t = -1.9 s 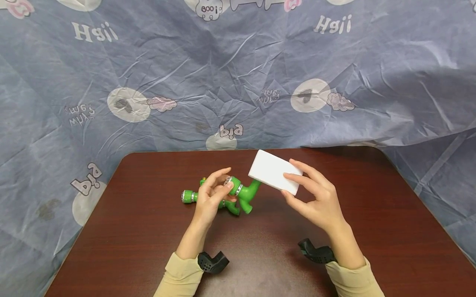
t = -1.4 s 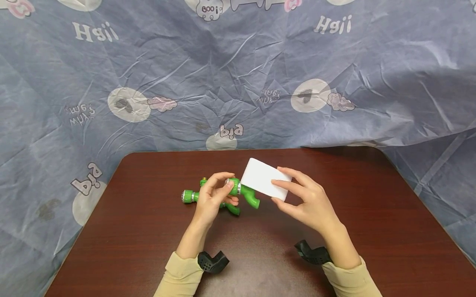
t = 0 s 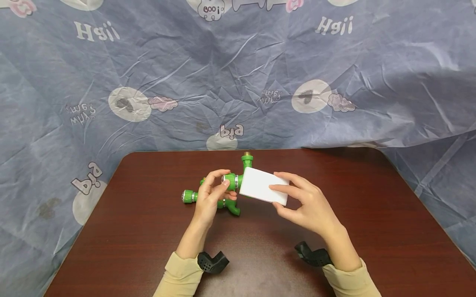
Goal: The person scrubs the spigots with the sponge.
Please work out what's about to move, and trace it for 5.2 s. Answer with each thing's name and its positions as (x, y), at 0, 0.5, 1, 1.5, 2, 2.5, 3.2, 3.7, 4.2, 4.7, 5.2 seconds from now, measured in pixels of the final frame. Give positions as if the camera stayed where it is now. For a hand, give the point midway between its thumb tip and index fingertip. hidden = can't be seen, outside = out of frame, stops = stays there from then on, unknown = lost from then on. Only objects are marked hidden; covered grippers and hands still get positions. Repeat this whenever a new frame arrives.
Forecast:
white rectangular sponge: (264, 186) (273, 179) (268, 183) (269, 181) (263, 181) (273, 171) (264, 179) (271, 174) (278, 168) (272, 174) (272, 174)
green plastic spigot: (242, 178) (241, 178) (238, 181) (238, 182) (242, 193) (244, 188) (239, 188) (239, 184) (242, 181) stops
left hand: (234, 177) (230, 177) (235, 182) (239, 185) (250, 194) (249, 192) (248, 190) (247, 187) (245, 185) stops
right hand: (280, 195) (288, 189) (284, 192) (284, 190) (277, 192) (286, 183) (280, 191) (285, 185) (292, 180) (288, 184) (286, 184)

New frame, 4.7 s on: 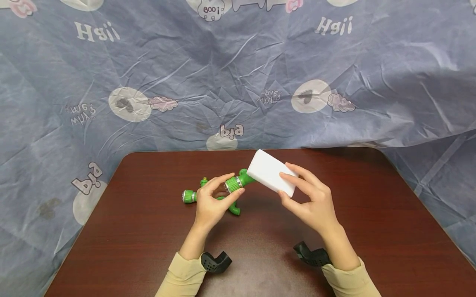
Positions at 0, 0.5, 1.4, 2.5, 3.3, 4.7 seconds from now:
white rectangular sponge: (272, 173) (272, 174) (268, 179) (260, 184) (278, 170) (281, 169)
green plastic spigot: (241, 180) (240, 180) (238, 182) (235, 188) (213, 175) (160, 183)
left hand: (243, 183) (241, 184) (241, 184) (246, 189) (212, 178) (164, 190)
right hand: (288, 183) (286, 184) (283, 187) (276, 191) (292, 179) (294, 178)

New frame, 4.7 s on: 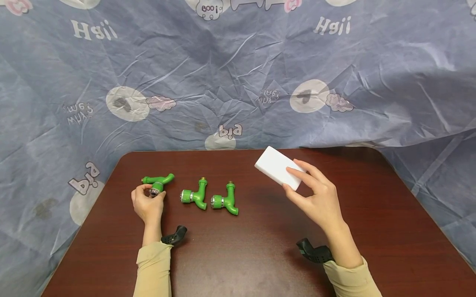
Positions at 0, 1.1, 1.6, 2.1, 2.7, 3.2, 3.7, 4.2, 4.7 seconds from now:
white rectangular sponge: (280, 168) (280, 169) (280, 169) (280, 169) (276, 171) (260, 181) (267, 176) (261, 181) (269, 174)
green plastic spigot: (198, 196) (198, 196) (199, 194) (200, 186) (231, 172) (239, 182) (251, 182) (246, 187) (252, 184)
left hand: (162, 190) (186, 187) (192, 195) (194, 189) (222, 180) (243, 186) (247, 188) stops
right hand: (293, 178) (293, 177) (293, 178) (293, 178) (290, 181) (274, 191) (280, 185) (277, 189) (283, 184)

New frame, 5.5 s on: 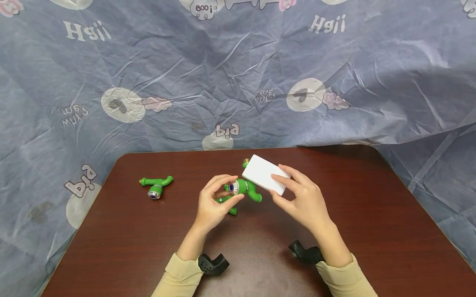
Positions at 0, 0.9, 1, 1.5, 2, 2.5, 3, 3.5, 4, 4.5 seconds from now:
white rectangular sponge: (266, 175) (265, 175) (265, 175) (270, 171) (263, 179) (259, 184) (257, 186) (275, 173) stops
green plastic spigot: (247, 186) (246, 190) (248, 191) (246, 190) (233, 179) (227, 178) (225, 175) (227, 172) (231, 173) (234, 174)
left hand: (245, 187) (250, 191) (252, 193) (249, 190) (233, 179) (228, 177) (227, 178) (224, 178) (225, 179) (228, 180)
right hand: (279, 184) (277, 185) (276, 185) (281, 181) (275, 188) (273, 192) (272, 193) (288, 182) (286, 184) (290, 182)

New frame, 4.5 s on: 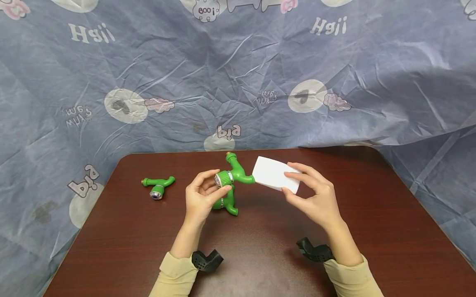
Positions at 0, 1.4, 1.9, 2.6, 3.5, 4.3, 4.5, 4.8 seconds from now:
white rectangular sponge: (276, 175) (259, 182) (267, 172) (270, 171) (263, 173) (258, 185) (260, 187) (268, 178)
green plastic spigot: (236, 174) (236, 192) (244, 194) (247, 196) (242, 189) (236, 181) stops
left hand: (229, 181) (242, 194) (249, 198) (251, 199) (248, 195) (244, 191) stops
right hand: (291, 183) (275, 192) (281, 183) (283, 181) (275, 188) (271, 198) (275, 197) (284, 189)

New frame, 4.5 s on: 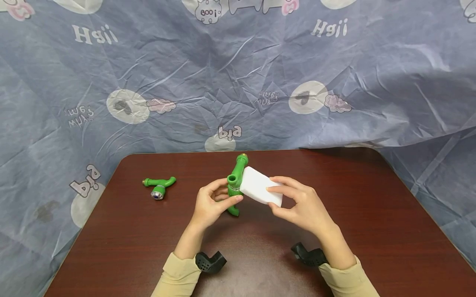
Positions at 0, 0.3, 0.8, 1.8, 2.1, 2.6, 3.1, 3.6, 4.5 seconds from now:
white rectangular sponge: (261, 187) (269, 178) (266, 183) (265, 183) (266, 181) (261, 184) (259, 186) (263, 182) (260, 189)
green plastic spigot: (236, 179) (238, 180) (236, 178) (240, 182) (241, 183) (236, 184) (238, 189) (241, 192) (236, 186)
right hand: (276, 197) (284, 189) (282, 192) (281, 192) (280, 191) (277, 193) (274, 195) (279, 191) (277, 197)

